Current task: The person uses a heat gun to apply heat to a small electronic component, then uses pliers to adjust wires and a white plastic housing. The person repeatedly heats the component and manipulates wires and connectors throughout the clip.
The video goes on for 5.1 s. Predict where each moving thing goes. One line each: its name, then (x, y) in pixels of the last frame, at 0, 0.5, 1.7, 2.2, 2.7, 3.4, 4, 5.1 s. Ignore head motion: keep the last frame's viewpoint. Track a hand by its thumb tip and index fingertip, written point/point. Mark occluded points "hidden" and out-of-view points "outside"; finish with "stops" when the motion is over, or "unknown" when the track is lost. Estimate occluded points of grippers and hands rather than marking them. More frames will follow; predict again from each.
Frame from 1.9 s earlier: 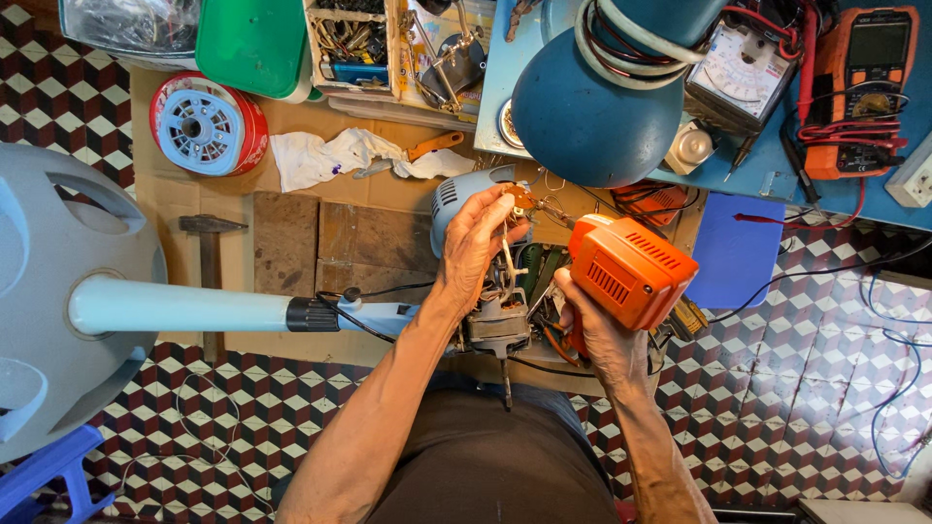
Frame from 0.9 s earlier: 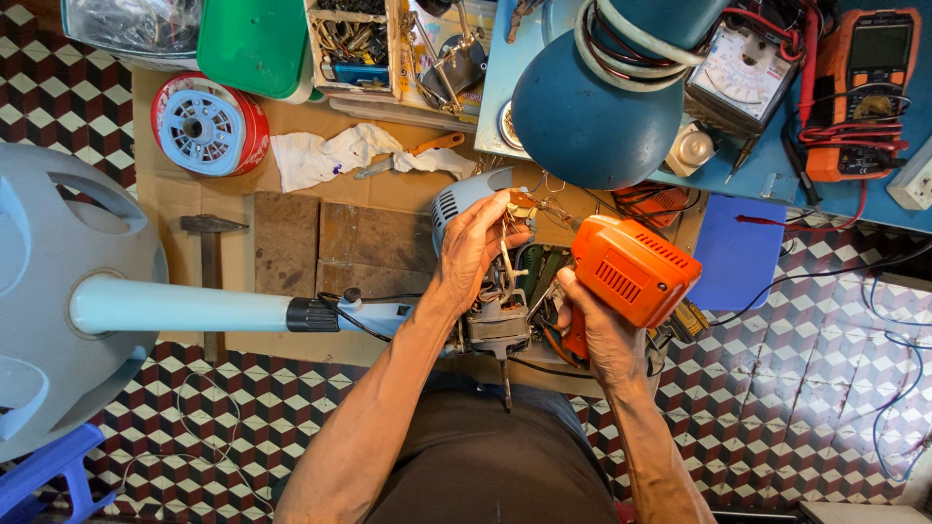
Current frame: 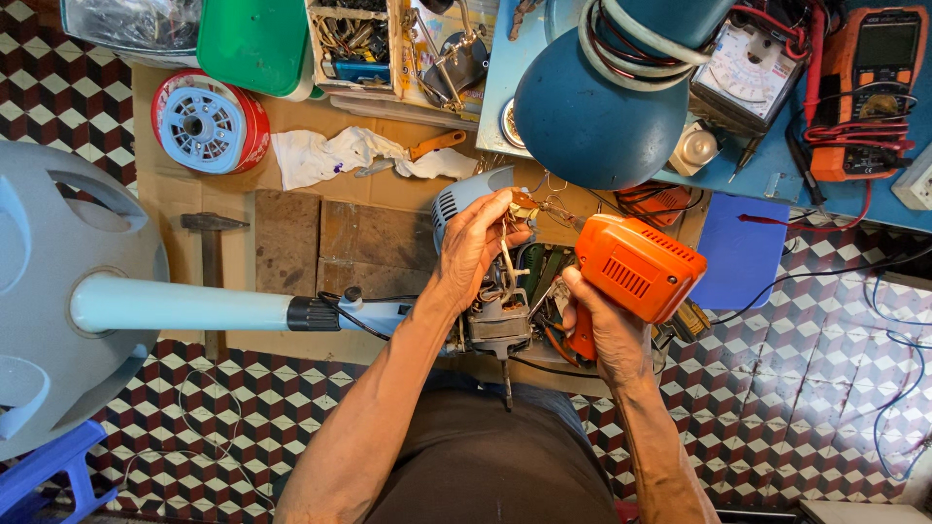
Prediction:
left hand: (498, 195)/(517, 195) (496, 196)/(518, 197) (500, 199)/(514, 194) (506, 200)/(515, 194) (509, 202)/(515, 195) (520, 213)/(518, 192) (523, 219)/(516, 193) (524, 221)/(517, 195)

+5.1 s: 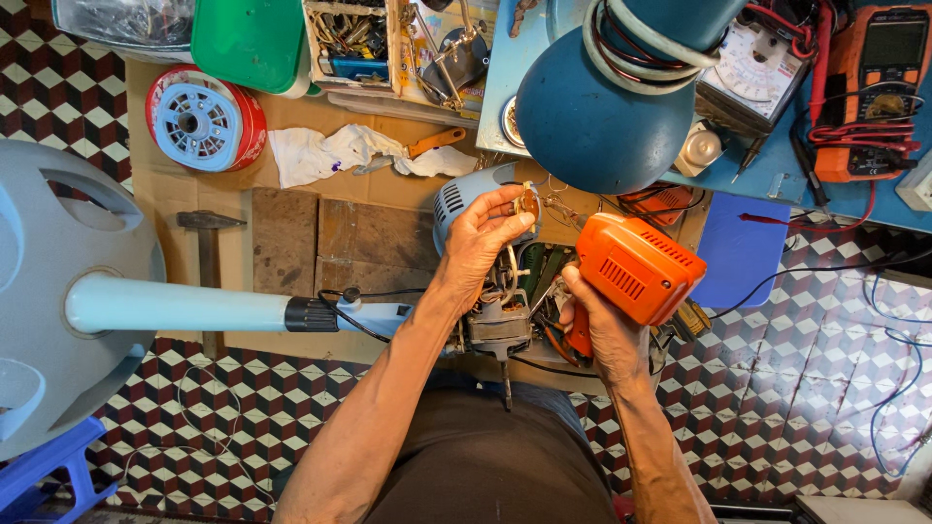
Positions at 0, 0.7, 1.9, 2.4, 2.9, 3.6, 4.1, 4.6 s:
orange soldering gun: (636, 269) (638, 271) (642, 270) (640, 271) (642, 271) (690, 343) (631, 313) (747, 328)
left hand: (529, 219)/(522, 192) (529, 217)/(522, 192) (527, 219)/(521, 192) (525, 216)/(519, 191) (524, 216)/(517, 191) (510, 209)/(515, 193) (508, 209)/(515, 192) (519, 205)/(526, 190)
right hand: (570, 277)/(578, 265) (571, 276)/(579, 268) (572, 276)/(575, 272) (572, 277)/(579, 270) (573, 277)/(576, 273) (649, 328)/(674, 314) (630, 335)/(651, 301) (695, 341)/(749, 324)

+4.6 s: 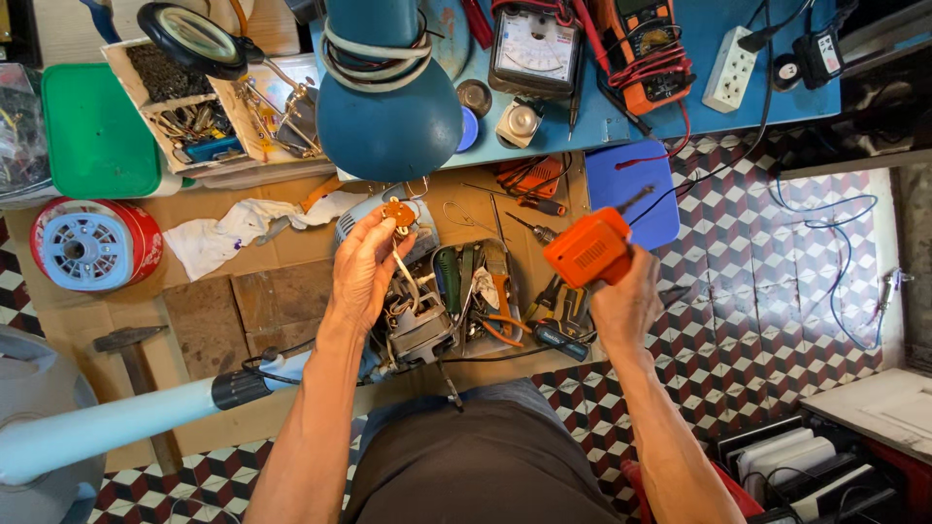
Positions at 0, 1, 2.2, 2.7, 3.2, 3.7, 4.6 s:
orange soldering gun: (590, 247) (692, 137) (608, 78) stops
small round brown wired component: (398, 214) (399, 212) (394, 230) (403, 227) (395, 228) (386, 224) (376, 223)
orange-handled pliers: (498, 326) (498, 326) hidden (474, 313) (455, 259) (435, 236) (471, 230)
left hand: (386, 224)/(393, 210) (387, 219)/(395, 206) (381, 238)/(390, 222) (392, 236)/(398, 215) (392, 238)/(396, 218) (383, 228)/(371, 216) (371, 230)/(356, 209)
right hand: (600, 282)/(632, 248) (657, 176)/(711, 166) (488, 346)/(500, 334) (447, 313)/(450, 322) (441, 270)/(428, 273) (408, 257)/(401, 256) (456, 245)/(447, 251)

